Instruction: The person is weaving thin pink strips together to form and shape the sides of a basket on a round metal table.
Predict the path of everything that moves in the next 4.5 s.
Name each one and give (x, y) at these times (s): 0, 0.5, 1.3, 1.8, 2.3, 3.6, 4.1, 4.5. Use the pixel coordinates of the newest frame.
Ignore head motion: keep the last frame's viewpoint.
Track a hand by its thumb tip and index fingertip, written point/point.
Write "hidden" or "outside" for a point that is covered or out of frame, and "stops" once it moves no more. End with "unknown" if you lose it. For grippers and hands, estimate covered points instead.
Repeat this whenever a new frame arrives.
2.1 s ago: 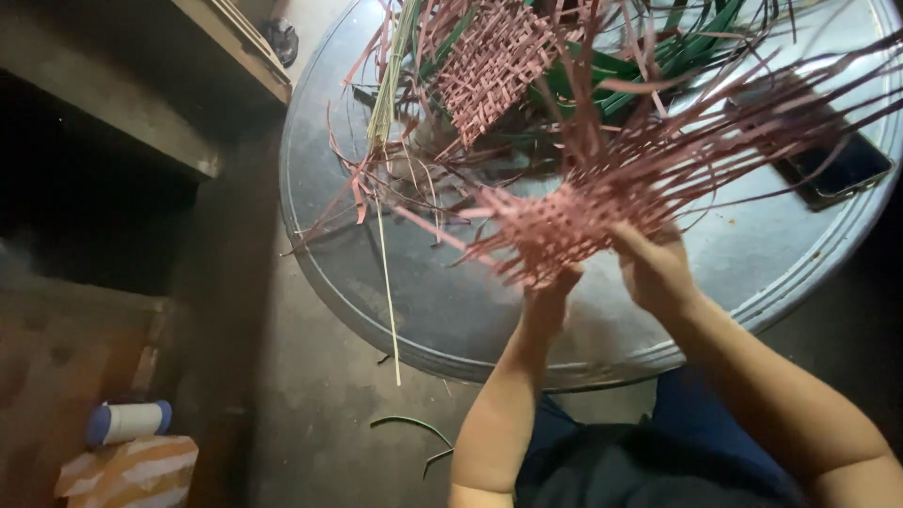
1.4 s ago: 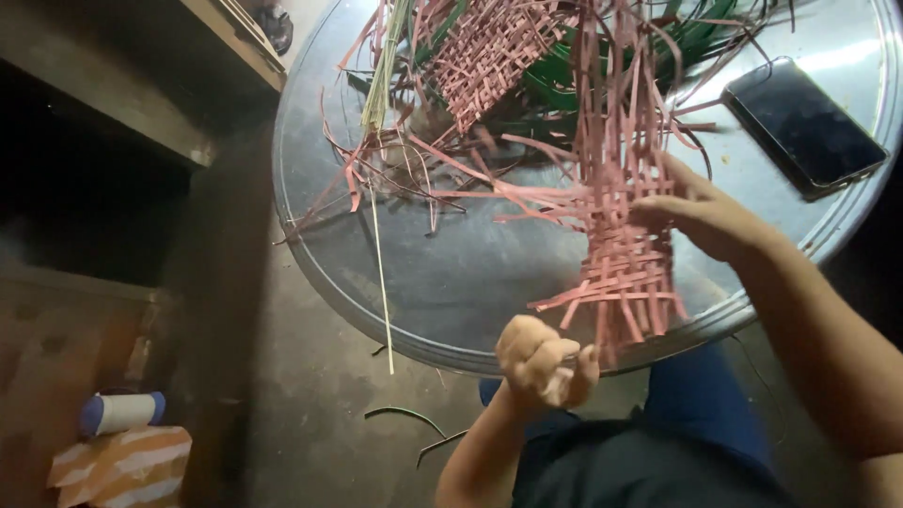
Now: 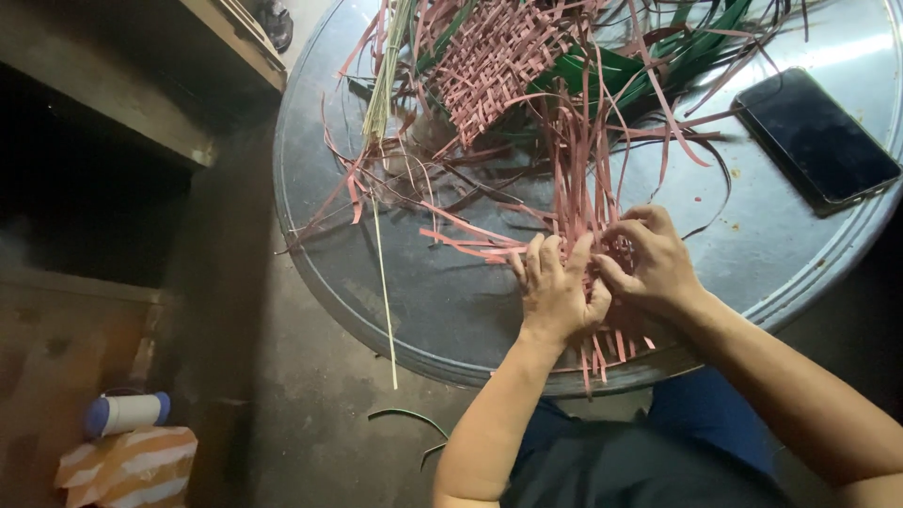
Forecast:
partly woven pink strip basket: (595, 275) (596, 277) (572, 274) (534, 245) (536, 252) (541, 275) stops
left hand: (596, 287)/(587, 235) (596, 285)/(586, 243) (579, 317)/(546, 267) (547, 309)/(523, 267) (549, 262)/(535, 226) (478, 247)/(544, 231) (478, 249)/(533, 231) (490, 259)/(543, 236)
right hand: (595, 258)/(604, 234) (597, 258)/(602, 245) (597, 309)/(607, 265) (535, 307)/(522, 307) (546, 255)/(532, 232) (532, 260)/(545, 248) (535, 290)/(563, 248) (519, 288)/(553, 237)

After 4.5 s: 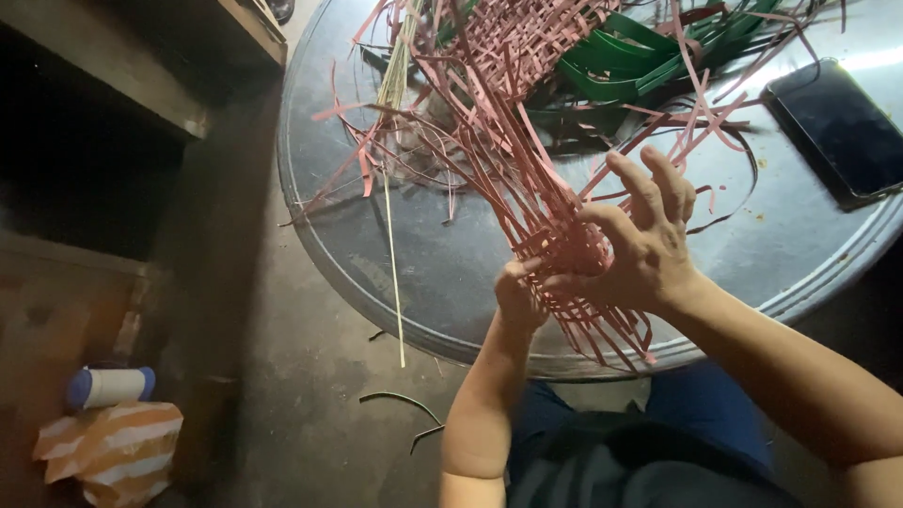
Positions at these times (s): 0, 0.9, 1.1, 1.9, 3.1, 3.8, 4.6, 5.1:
partly woven pink strip basket: (564, 254) (564, 261) (562, 261) (558, 268) (564, 274) (563, 273) (508, 102) (540, 204)
left hand: (512, 242)/(569, 220) (548, 272)/(578, 246) (564, 259)/(592, 231) (548, 259)/(575, 236) (537, 287)/(564, 236) (548, 293)/(565, 261) (536, 157)/(496, 100) (575, 221)/(597, 209)
right hand: (543, 273)/(585, 219) (532, 286)/(578, 236) (530, 266)/(580, 247) (529, 286)/(556, 256) (586, 299)/(619, 254) (548, 302)/(590, 248) (640, 313)/(660, 272) (857, 386)/(854, 374)

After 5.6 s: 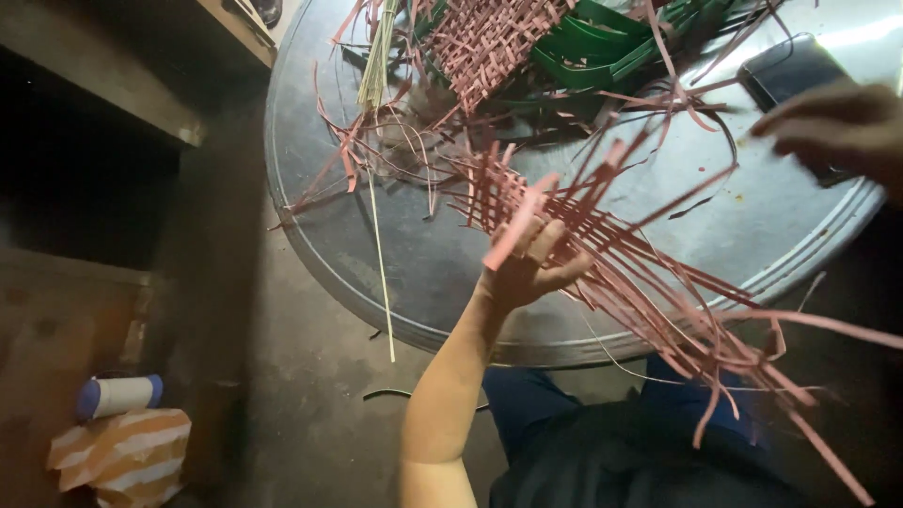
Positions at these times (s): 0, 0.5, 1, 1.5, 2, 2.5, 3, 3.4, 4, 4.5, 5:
partly woven pink strip basket: (543, 214) (548, 207) (550, 205) (565, 211) (571, 209) (582, 208) (582, 197) (573, 196) (568, 208) (547, 216) (543, 217)
left hand: (574, 251)/(589, 256) (547, 250)/(558, 252) (518, 244)/(509, 223) (577, 264)/(567, 259) (613, 270)/(570, 234) (619, 275)/(601, 232) (619, 283)/(609, 248) (554, 205)/(520, 201) (567, 223)/(570, 195) (549, 239)/(584, 198) (527, 249)/(604, 214)
right hand: (740, 162)/(719, 158) (640, 255)/(621, 244) (607, 245)/(603, 242) (622, 219)/(619, 220) (627, 249)/(620, 235) (643, 252)/(626, 250) (628, 223)/(608, 214) (628, 230)/(605, 212) (601, 240)/(585, 232) (582, 246)/(572, 242) (611, 242)/(602, 229)

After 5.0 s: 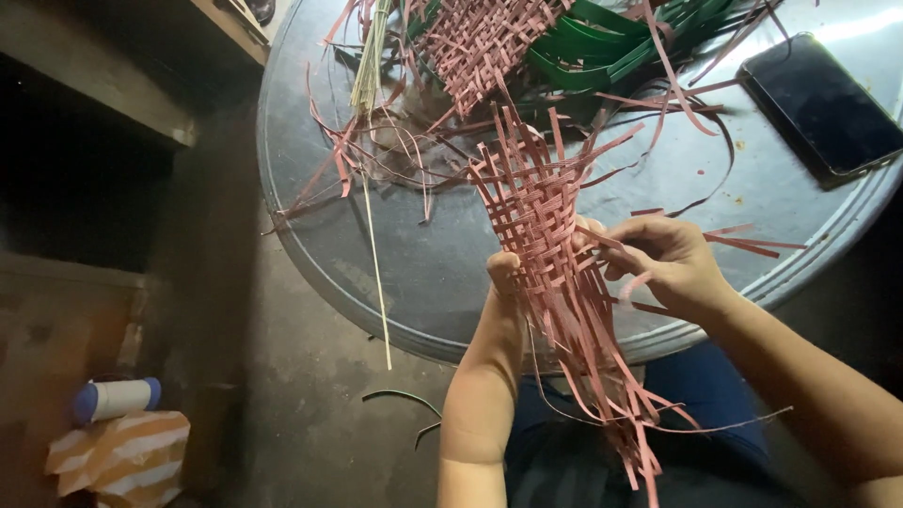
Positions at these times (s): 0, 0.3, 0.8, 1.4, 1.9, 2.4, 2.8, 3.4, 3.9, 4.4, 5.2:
partly woven pink strip basket: (540, 233) (546, 236) (550, 236) (549, 238) (548, 240) (551, 242) (553, 239) (560, 183) (498, 164) (501, 171) (509, 171)
left hand: (525, 268)/(604, 232) (524, 265)/(590, 220) (523, 260)/(590, 221) (505, 290)/(550, 261) (500, 305)/(536, 280) (511, 300)/(542, 277) (549, 231)/(580, 207) (554, 193)/(551, 176) (530, 200)/(485, 167) (536, 204)/(499, 168) (543, 211)/(517, 172)
right hand: (611, 258)/(601, 244) (612, 266)/(605, 262) (616, 282)/(599, 273) (621, 286)/(607, 273) (617, 289)/(604, 271) (627, 272)/(605, 267) (621, 266)/(607, 269) (619, 209)/(603, 201) (550, 178)/(539, 178) (555, 178)/(542, 185) (568, 184)/(554, 188)

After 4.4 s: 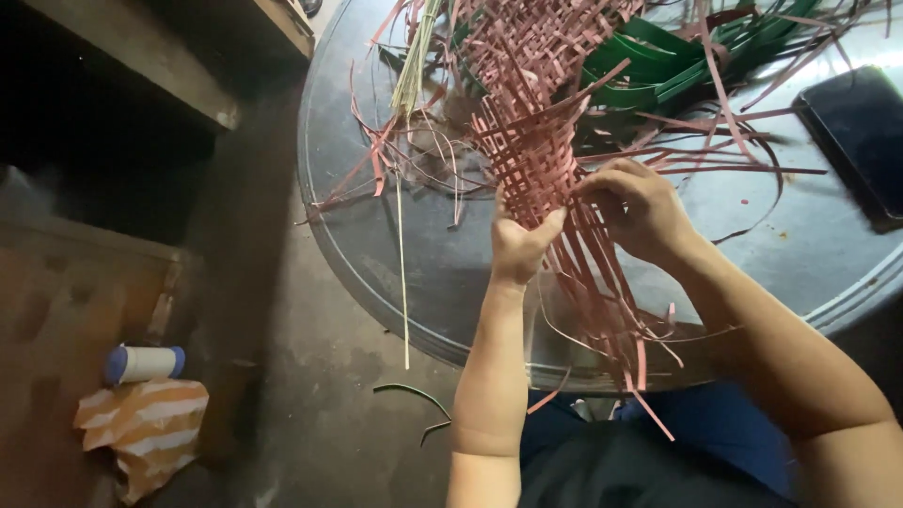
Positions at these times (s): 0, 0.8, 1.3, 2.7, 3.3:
left hand: (569, 212)/(535, 173) (575, 219)/(553, 179) (575, 221)/(556, 181) (558, 209)/(540, 172) (567, 224)/(568, 206)
right hand: (591, 188)/(577, 194) (603, 195)/(589, 198) (608, 191)/(595, 198) (619, 190)/(618, 193) (601, 207)/(588, 207)

